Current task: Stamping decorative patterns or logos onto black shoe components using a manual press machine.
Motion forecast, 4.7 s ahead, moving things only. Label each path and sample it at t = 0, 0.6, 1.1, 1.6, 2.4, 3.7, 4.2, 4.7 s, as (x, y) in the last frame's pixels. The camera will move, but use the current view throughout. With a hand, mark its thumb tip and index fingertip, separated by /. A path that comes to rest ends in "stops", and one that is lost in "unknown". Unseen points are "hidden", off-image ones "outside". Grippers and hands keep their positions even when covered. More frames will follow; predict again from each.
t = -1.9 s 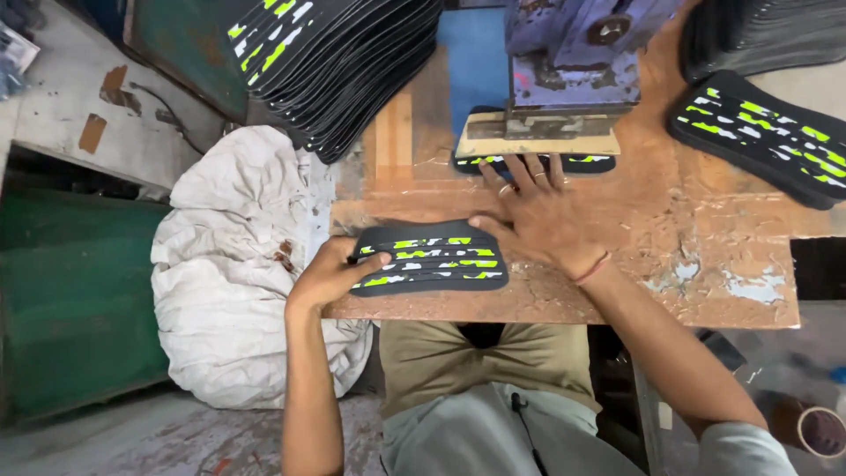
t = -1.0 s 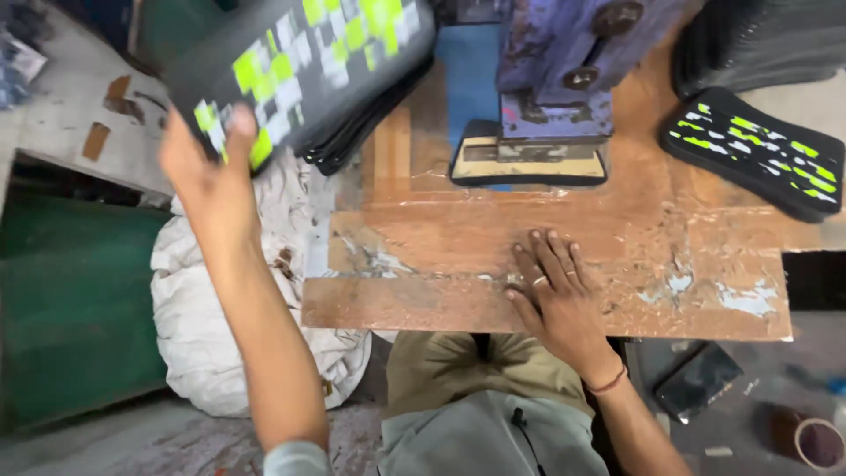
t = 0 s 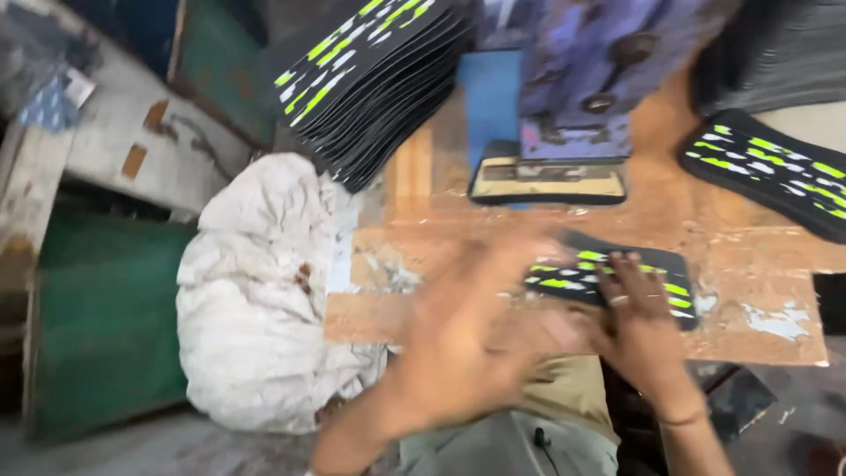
black shoe piece with neon pattern: (547, 196) (547, 196) (432, 269) (441, 272) (421, 224) (371, 38) stops
black shoe piece with neon pattern: (611, 280) (589, 269) (632, 217) (545, 180) (555, 190) (555, 190) (549, 176) (421, 281)
black shoe piece with neon pattern: (769, 169) (769, 169) (769, 169) (769, 169) (769, 169) (746, 261) (585, 261) (552, 192)
black shoe piece with neon pattern: hidden hidden hidden hidden hidden (717, 199) (741, 200) (741, 200)
left hand: (557, 326)/(536, 239) (484, 191)/(466, 151) (378, 295)/(379, 285) (393, 278)/(393, 278) (366, 243)/(363, 234) (458, 214)/(434, 173) (488, 190)/(485, 163) (373, 285)/(374, 285)
right hand: (584, 312)/(601, 266) (554, 298)/(575, 259) (549, 269)/(584, 215) (474, 239)/(489, 188) (537, 308)/(546, 266) (717, 289)/(756, 270) (544, 305)/(558, 268) (485, 252)/(504, 194)

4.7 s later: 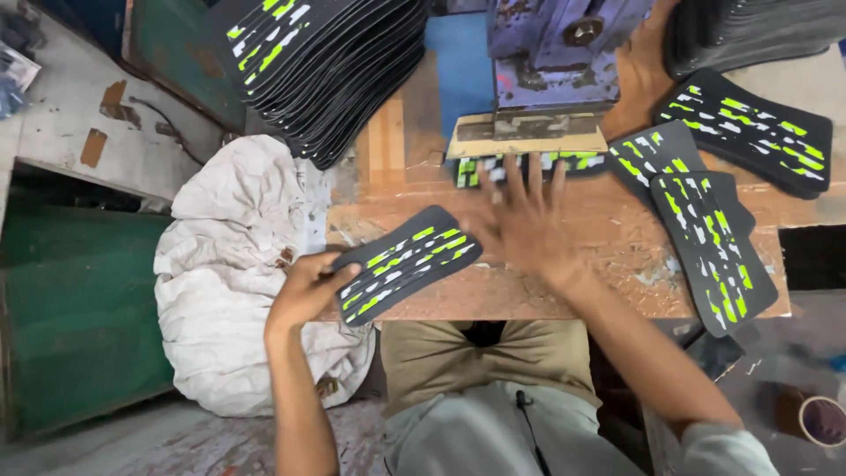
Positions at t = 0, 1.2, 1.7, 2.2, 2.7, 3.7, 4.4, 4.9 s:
black shoe piece with neon pattern: (403, 264) (419, 255) (343, 105) (311, 8) stops
black shoe piece with neon pattern: (529, 167) (530, 161) (530, 161) (530, 161) (530, 161) (393, 255) (412, 248) (415, 251)
black shoe piece with neon pattern: (714, 251) (733, 247) (726, 265) (596, 242) (568, 231) (547, 195) (524, 159) (524, 159)
left hand: (356, 272)/(357, 272) (369, 270)/(373, 261) (280, 142)/(267, 143) (314, 148)/(296, 122) (421, 222)/(408, 199) (348, 277)/(351, 265) (370, 263)/(373, 253) (366, 261)/(363, 257)
right hand: (466, 232)/(481, 171) (686, 217)/(731, 198) (681, 234)/(713, 210) (553, 291)/(561, 270) (525, 272)/(536, 238) (489, 280)/(500, 219) (489, 259)/(499, 209) (517, 284)/(524, 238)

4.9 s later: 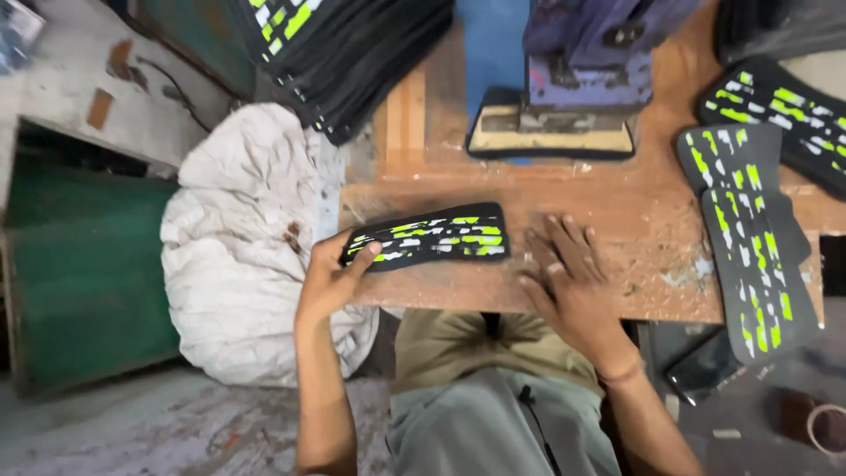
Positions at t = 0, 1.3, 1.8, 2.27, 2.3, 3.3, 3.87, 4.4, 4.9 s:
black shoe piece with neon pattern: (426, 237) outside outside outside outside outside hidden hidden hidden
black shoe piece with neon pattern: (550, 148) (550, 148) (499, 193) (417, 236) (419, 238) (356, 113) outside stops
black shoe piece with neon pattern: (756, 274) (609, 232) (606, 243) (547, 139) (547, 143) (548, 152) (548, 152) (548, 152) (532, 168)
black shoe piece with neon pattern: (731, 161) (731, 161) (731, 161) (731, 161) (731, 161) (731, 161) (620, 236) (607, 236) (604, 236)
left hand: (374, 245)/(371, 241) (460, 167)/(428, 123) (430, 221)/(437, 185) (374, 246)/(375, 245) (375, 247)/(376, 246) (307, 171)/(291, 161) (394, 188)/(388, 160) (451, 174)/(421, 129) (453, 195)/(455, 156)
right hand: (532, 277)/(542, 230) (541, 263)/(551, 243) (516, 309)/(549, 252) (474, 200)/(491, 140) (471, 200)/(490, 142) (600, 248)/(623, 227) (582, 267)/(592, 248) (544, 258)/(559, 239) (504, 302)/(531, 247)

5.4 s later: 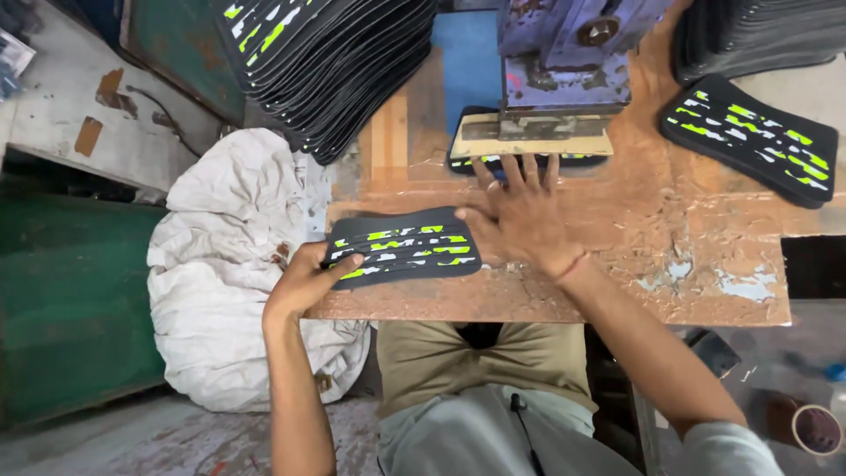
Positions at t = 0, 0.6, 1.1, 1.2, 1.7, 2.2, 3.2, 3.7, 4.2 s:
black shoe piece with neon pattern: (403, 247) (404, 248) (382, 225) (327, 120) (292, 2) stops
black shoe piece with neon pattern: (529, 160) (535, 161) (535, 161) (535, 161) (535, 161) (535, 161) (404, 251) (421, 258) (422, 250)
black shoe piece with neon pattern: (749, 138) (749, 138) (749, 138) (749, 138) (582, 240) (552, 221) (604, 200) (529, 166) (534, 164)
left hand: (360, 260)/(361, 262) (358, 264)/(360, 260) (330, 241)/(327, 231) (280, 171)/(266, 161) (505, 322)/(516, 287) (576, 316)/(568, 204) (349, 279)/(354, 262) (374, 259)/(373, 258) (371, 263)/(373, 256)
right hand: (459, 212)/(478, 156) (501, 284)/(509, 235) (569, 263)/(580, 220) (652, 210)/(702, 165) (562, 280)/(574, 243) (531, 265)/(540, 229) (520, 262)/(552, 203) (460, 219)/(475, 169) (514, 284)/(525, 238)

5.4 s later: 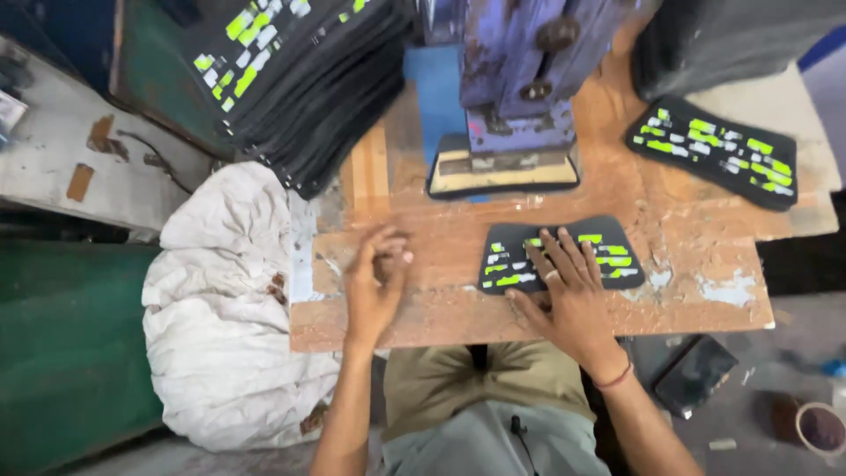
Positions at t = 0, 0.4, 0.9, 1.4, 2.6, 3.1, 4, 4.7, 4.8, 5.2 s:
black shoe piece with neon pattern: (504, 185) (504, 185) (412, 262) (402, 274) (244, 55) stops
black shoe piece with neon pattern: (560, 257) (559, 253) (589, 241) (498, 176) (499, 184) (499, 184) (505, 173) (401, 282) stops
black shoe piece with neon pattern: (714, 151) (714, 151) (714, 151) (714, 151) (714, 151) (598, 258) (561, 250) (490, 184) stops
left hand: (406, 251)/(388, 220) (436, 190)/(414, 152) (364, 298)/(371, 274) (363, 291)/(361, 295) (235, 123)/(176, 91) (406, 261)/(397, 238) (445, 195)/(440, 167) (359, 289)/(355, 296) (361, 292)/(358, 296) (352, 297)/(355, 290)
right hand: (510, 290)/(530, 242) (508, 291)/(529, 243) (512, 304)/(534, 246) (431, 239)/(441, 186) (572, 260)/(590, 215) (574, 280)/(591, 243) (507, 307)/(523, 255) (431, 241)/(442, 188) (434, 242)/(444, 192) (485, 303)/(490, 254)

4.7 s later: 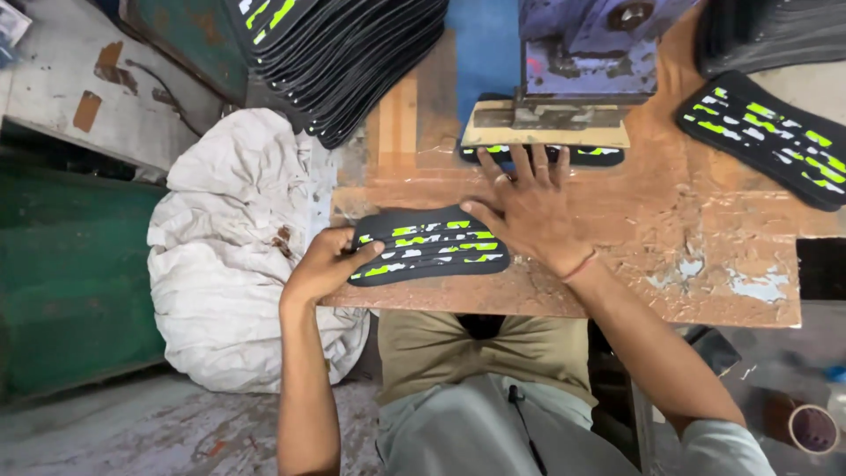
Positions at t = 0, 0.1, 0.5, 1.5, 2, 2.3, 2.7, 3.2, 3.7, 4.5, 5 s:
black shoe piece with neon pattern: (430, 245) (432, 247) (428, 244) outside stops
black shoe piece with neon pattern: (542, 151) (545, 154) (547, 152) (547, 152) (547, 152) (547, 152) (547, 152) (545, 147) (413, 251) (424, 242) (390, 174)
black shoe piece with neon pattern: (767, 136) (767, 136) (767, 136) (752, 147) (747, 178) (748, 184) (603, 220) (592, 223) (562, 144) (537, 153) (537, 153)
small stack of patterned black shoe pieces: (767, 144) (767, 144) (767, 144) (747, 156) (741, 187) (741, 195) (742, 188) stops
left hand: (380, 248)/(375, 254) (383, 251)/(379, 255) (374, 255)/(377, 249) (585, 407)/(619, 361) unknown
right hand: (465, 207)/(484, 152) (467, 208)/(484, 156) (512, 277)/(526, 227) (711, 177)/(774, 152) (723, 205)/(760, 183) (737, 203)/(761, 187) (597, 266)/(612, 230) (546, 267)/(566, 227) (501, 204)/(527, 146) (512, 271)/(522, 222) (597, 246)/(617, 214)

